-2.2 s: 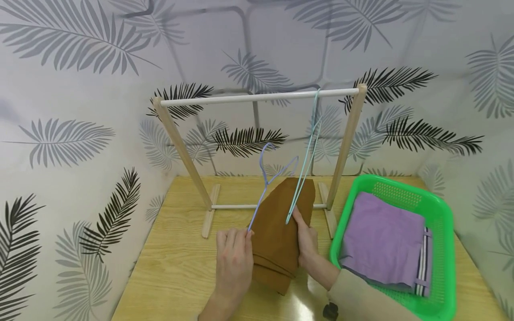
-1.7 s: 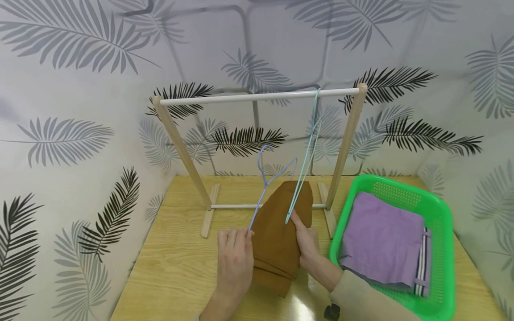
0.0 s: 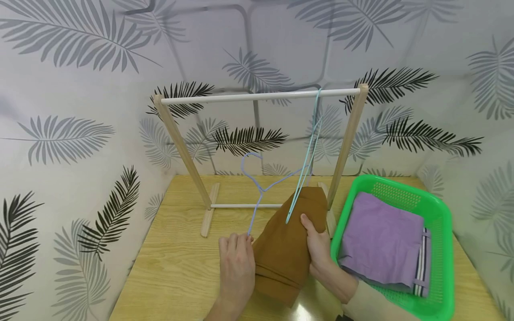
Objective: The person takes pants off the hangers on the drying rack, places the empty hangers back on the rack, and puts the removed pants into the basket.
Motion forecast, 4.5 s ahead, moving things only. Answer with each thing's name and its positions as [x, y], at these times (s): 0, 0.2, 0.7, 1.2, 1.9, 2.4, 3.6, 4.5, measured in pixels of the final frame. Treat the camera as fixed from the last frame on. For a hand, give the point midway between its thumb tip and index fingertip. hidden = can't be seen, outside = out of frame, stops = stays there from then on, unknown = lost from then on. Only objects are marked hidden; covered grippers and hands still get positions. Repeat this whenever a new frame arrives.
brown folded pants: [289, 244] [291, 245] [294, 245] [300, 241] [307, 236] [311, 233] [320, 227] [307, 238]
lavender-blue wire hanger: [264, 195] [264, 195] [265, 197] [266, 198] [266, 201] [267, 201] [266, 202] [264, 208]
right hand: [301, 210] [302, 211] [310, 206] [314, 207] [322, 198] [328, 195] [337, 188] [327, 198]

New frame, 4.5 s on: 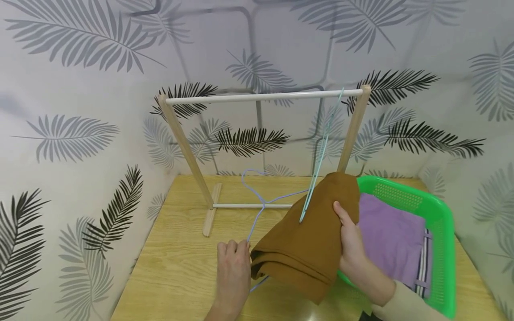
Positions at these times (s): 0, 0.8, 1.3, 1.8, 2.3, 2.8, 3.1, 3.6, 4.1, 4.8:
brown folded pants: [309, 238] [314, 238] [320, 233] [323, 231] [323, 231] [316, 232] [316, 233] [330, 238] [353, 240] [374, 238]
lavender-blue wire hanger: [266, 208] [267, 212] [267, 212] [267, 212] [267, 213] [272, 215] [269, 215] [262, 216] [255, 209] [253, 207]
left hand: [250, 241] [251, 244] [250, 243] [248, 244] [249, 244] [252, 247] [249, 247] [243, 242] [241, 237] [240, 236]
right hand: [329, 198] [333, 199] [340, 193] [343, 191] [342, 191] [337, 193] [338, 194] [347, 195] [364, 195] [380, 193]

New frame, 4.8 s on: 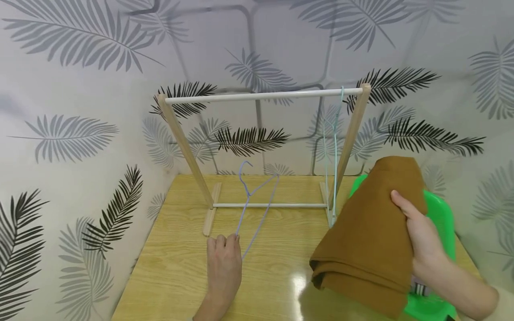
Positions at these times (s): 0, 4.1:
brown folded pants: [374, 237] [393, 220]
right hand: [380, 192] [410, 199]

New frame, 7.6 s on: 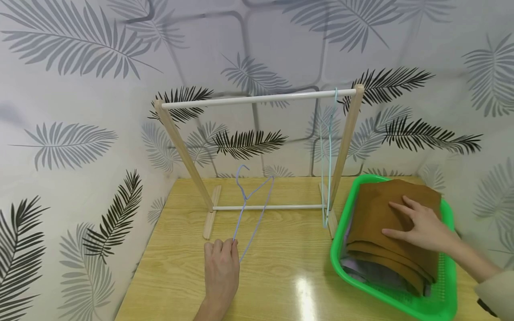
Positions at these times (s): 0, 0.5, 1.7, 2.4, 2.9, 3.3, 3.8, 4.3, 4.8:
right hand: [378, 212] [374, 218] [369, 230] [366, 208] [358, 203] [354, 206] [351, 208] [352, 207] [368, 214]

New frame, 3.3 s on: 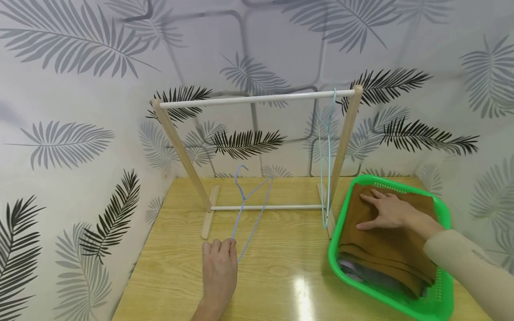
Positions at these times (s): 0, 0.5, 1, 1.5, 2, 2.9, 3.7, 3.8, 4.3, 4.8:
right hand: [352, 206] [349, 208] [350, 207] [366, 215] [394, 244] [386, 256] [384, 257] [385, 257] [381, 242] [369, 211]

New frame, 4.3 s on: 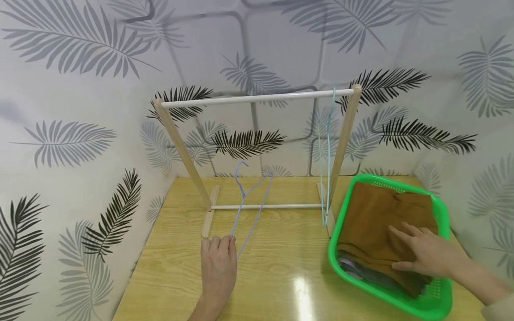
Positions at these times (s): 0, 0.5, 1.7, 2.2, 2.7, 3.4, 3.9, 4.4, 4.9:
lavender-blue wire hanger: [248, 206] [249, 204] [249, 203] [249, 203] [249, 203] [244, 189] [239, 172] [238, 150] [241, 141]
left hand: [237, 236] [237, 234] [237, 234] [236, 233] [236, 233] [228, 220] [222, 205] [219, 187] [223, 175]
right hand: [380, 240] [368, 209] [342, 160] [337, 157] stops

